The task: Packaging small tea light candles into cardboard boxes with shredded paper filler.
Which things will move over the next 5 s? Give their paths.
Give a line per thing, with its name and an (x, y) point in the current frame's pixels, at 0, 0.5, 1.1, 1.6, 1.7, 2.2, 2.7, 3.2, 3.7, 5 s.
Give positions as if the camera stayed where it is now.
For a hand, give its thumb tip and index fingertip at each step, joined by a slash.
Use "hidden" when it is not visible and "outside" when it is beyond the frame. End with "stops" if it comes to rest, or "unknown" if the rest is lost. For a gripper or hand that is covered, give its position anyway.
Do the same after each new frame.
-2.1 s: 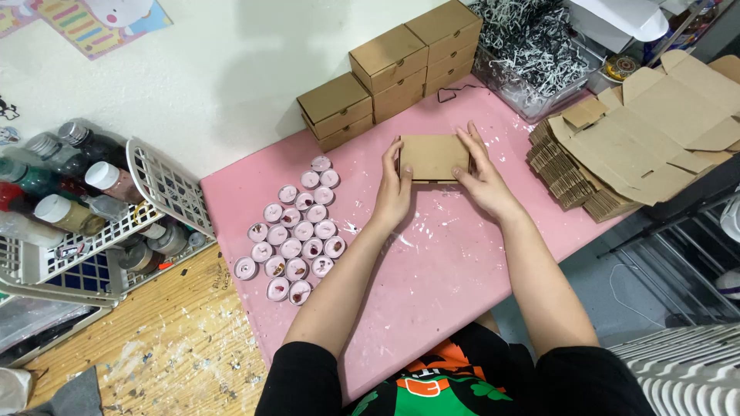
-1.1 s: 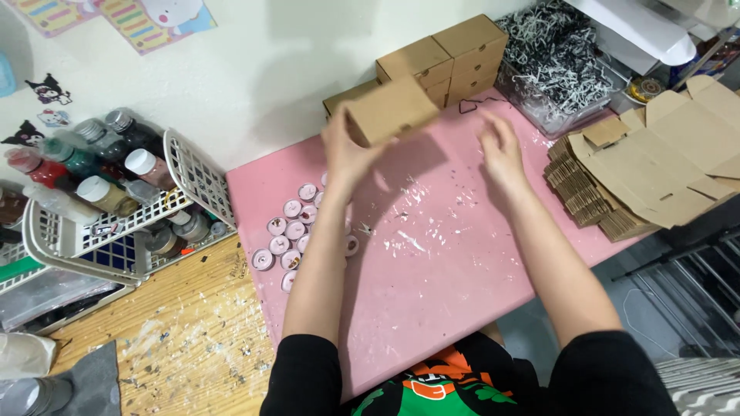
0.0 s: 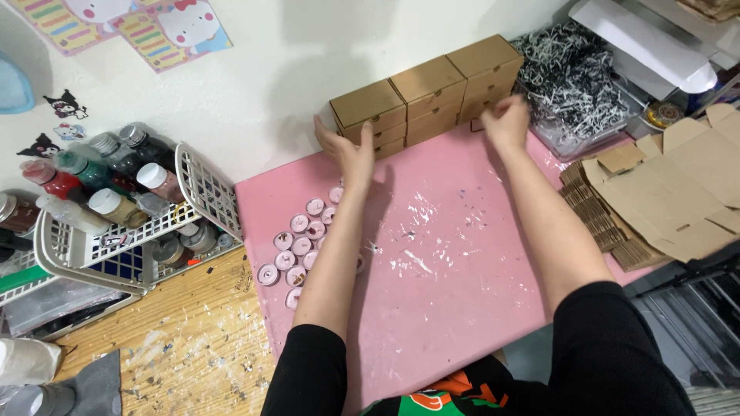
foldable cardboard box with lid flaps: (676, 191) (676, 191) (676, 191) (704, 199) (709, 201) (529, 196) (468, 204) (472, 200) (482, 196) (493, 221)
left hand: (368, 125)/(314, 117) (459, 182)/(457, 165) (597, 219)/(629, 208) (583, 238)/(585, 216) (581, 242)/(586, 216) (491, 236)/(446, 166) (441, 232)/(409, 194) (445, 237)/(406, 192) (459, 256)/(421, 210) (452, 255)/(429, 219)
right hand: (495, 107)/(507, 97) (509, 123)/(505, 124) (630, 126)/(631, 112) (596, 239)/(607, 206) (603, 238)/(608, 206) (524, 243)/(515, 230) (475, 250)/(472, 244) (536, 217)/(525, 197) (548, 216)/(528, 205) (533, 231)/(544, 211)

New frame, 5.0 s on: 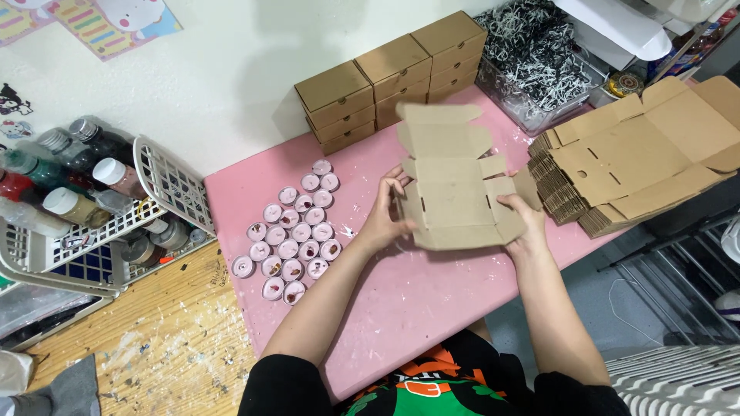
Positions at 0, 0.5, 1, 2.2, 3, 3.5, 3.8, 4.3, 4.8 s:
foldable cardboard box with lid flaps: (457, 185) (450, 191) (451, 180) (459, 185) (451, 182) (464, 214) (452, 195) (441, 179) (427, 175)
left hand: (424, 225)/(401, 192) (437, 251)/(402, 196) (428, 228)/(393, 195) (411, 206)/(390, 167) (435, 222)/(408, 170) (449, 251)/(440, 188) (446, 223)/(388, 167) (420, 194)/(387, 167) (391, 181)/(388, 176)
right hand: (502, 198)/(512, 178) (494, 201)/(493, 189) (511, 188)/(490, 175) (506, 204)/(509, 168) (486, 204)/(497, 167) (471, 218)/(471, 183) (479, 195)/(475, 184) (466, 189)/(485, 187) (413, 203)/(415, 186)

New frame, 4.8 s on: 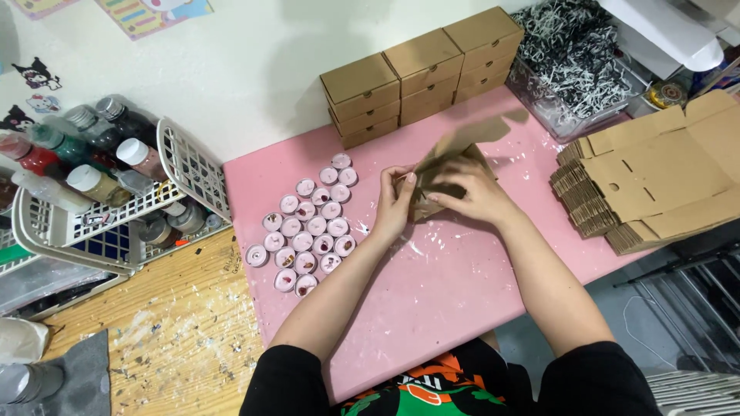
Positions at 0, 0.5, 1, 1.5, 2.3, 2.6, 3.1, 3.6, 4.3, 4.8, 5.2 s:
foldable cardboard box with lid flaps: (451, 173) (455, 169) (458, 168) (464, 164) (452, 169) (439, 161) (439, 164) (435, 162) (430, 158) (439, 156) (445, 154)
left hand: (411, 177)/(408, 171) (423, 203)/(403, 170) (428, 217)/(408, 174) (431, 210)/(411, 169) (408, 174)/(408, 178) (407, 177)/(405, 183) (423, 188)/(413, 174) (425, 184)/(407, 170) (411, 176)/(401, 190) (417, 182)/(412, 189) (424, 196)/(414, 172)
right hand: (432, 200)/(435, 184) (430, 209)/(427, 164) (429, 195)/(434, 160) (440, 175)/(437, 166) (460, 215)/(457, 197) (449, 201)/(448, 190) (448, 221)/(448, 193) (446, 225)/(441, 198) (451, 193)/(455, 186) (452, 172)/(462, 159) (440, 198)/(442, 188)

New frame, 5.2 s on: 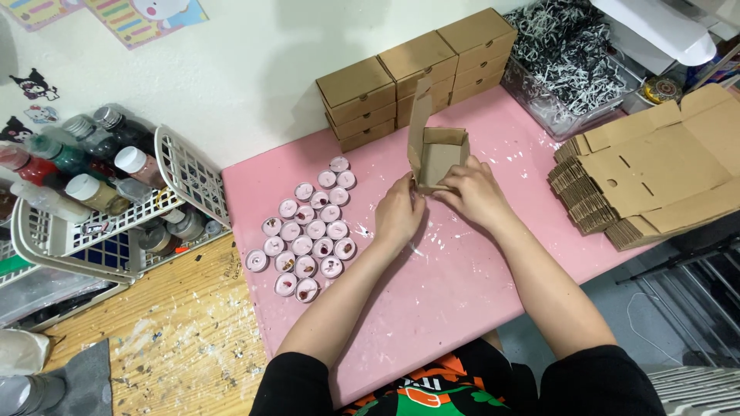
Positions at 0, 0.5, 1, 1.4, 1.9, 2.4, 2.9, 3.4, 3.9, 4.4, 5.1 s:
foldable cardboard box with lid flaps: (438, 154) (438, 165) (433, 169) (436, 172) (449, 174) (438, 167) stops
handful of black and white shredded paper: hidden hidden hidden hidden hidden hidden (583, 65) (540, 36) (491, 27) (441, 171) (438, 192)
left hand: (420, 197)/(409, 173) (442, 222)/(406, 164) (402, 177)/(382, 156) (435, 201)/(416, 160) (450, 218)/(433, 160) (513, 135)/(512, 108) (569, 84)/(564, 72) (539, 48)/(551, 28) (507, 25)/(501, 40) (421, 164)/(442, 149) (437, 179)/(431, 175)
right hand: (436, 197)/(437, 188) (449, 169)/(444, 178) (464, 183)/(459, 146) (456, 194)/(458, 147) (508, 134)/(515, 115) (558, 99)/(567, 69) (592, 67)/(593, 45) (579, 90)/(585, 65) (593, 78)/(587, 76) (571, 90)/(561, 62) (580, 57)/(589, 53)

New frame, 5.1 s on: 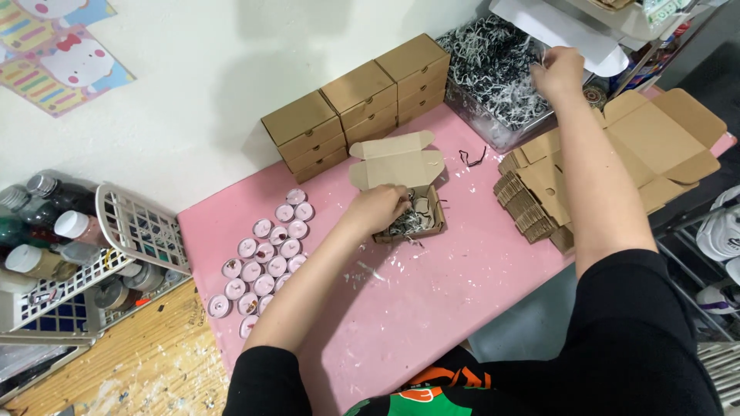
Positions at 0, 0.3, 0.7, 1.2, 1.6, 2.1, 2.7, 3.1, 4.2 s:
foldable cardboard box with lid flaps: (401, 191) (401, 191) (401, 191) (401, 191) (401, 191) (409, 208) (402, 212) (404, 208) (386, 218)
handful of black and white shredded paper: (410, 217) (404, 215) (411, 216) (408, 219) (406, 230) (406, 242) (405, 244) (414, 237) (386, 246)
small clear plastic bag: hidden hidden (497, 128) (497, 123) (478, 138) (470, 245) (457, 268) stops
left hand: (407, 205)/(402, 201) (427, 235)/(413, 238) (421, 235)/(415, 219) (422, 234)/(416, 217) (419, 243)/(414, 240) (406, 268)/(409, 243) (411, 240)/(411, 214) (427, 246)/(428, 217) (375, 218)/(377, 201)
right hand: (531, 67)/(539, 63) (507, 105)/(508, 100) (506, 127)/(509, 116) (514, 112)/(514, 100) (498, 115)/(509, 90) (461, 209)/(464, 172) (435, 216)/(433, 207) (458, 180)/(457, 154) (471, 250)/(475, 228)

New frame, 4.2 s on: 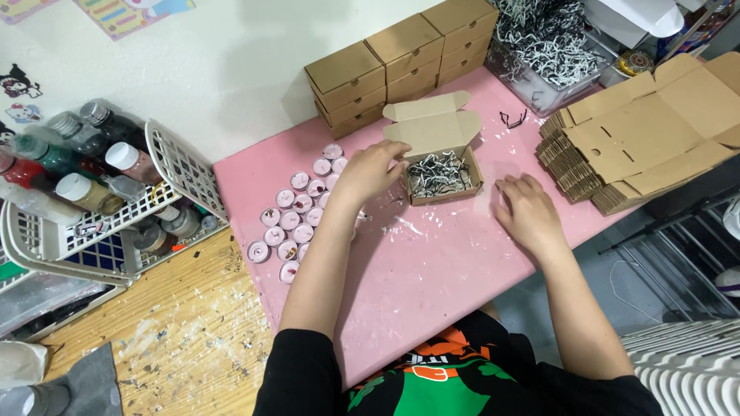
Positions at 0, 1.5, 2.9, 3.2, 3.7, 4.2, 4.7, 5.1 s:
small clear plastic bag: (499, 194) (383, 198) (390, 208) (378, 205) (342, 192) (347, 191) (357, 180) (384, 197)
pink tea light candle: (341, 234) (341, 234) (341, 234) (341, 234) (341, 234) (341, 234) (364, 217) (397, 141)
left hand: (405, 164)/(407, 149) (394, 183)/(387, 188) (388, 198)/(389, 188) (373, 178)/(371, 174) (364, 157)/(358, 146) (367, 155)/(354, 147) (368, 156)/(357, 146) (391, 184)/(387, 171)
right hand: (495, 205)/(499, 184) (413, 174)/(409, 142) (411, 199)/(404, 176) (410, 210)/(408, 209) (370, 246)/(360, 212) (354, 248)/(353, 224) (370, 238)/(363, 209) (410, 158)/(392, 125)

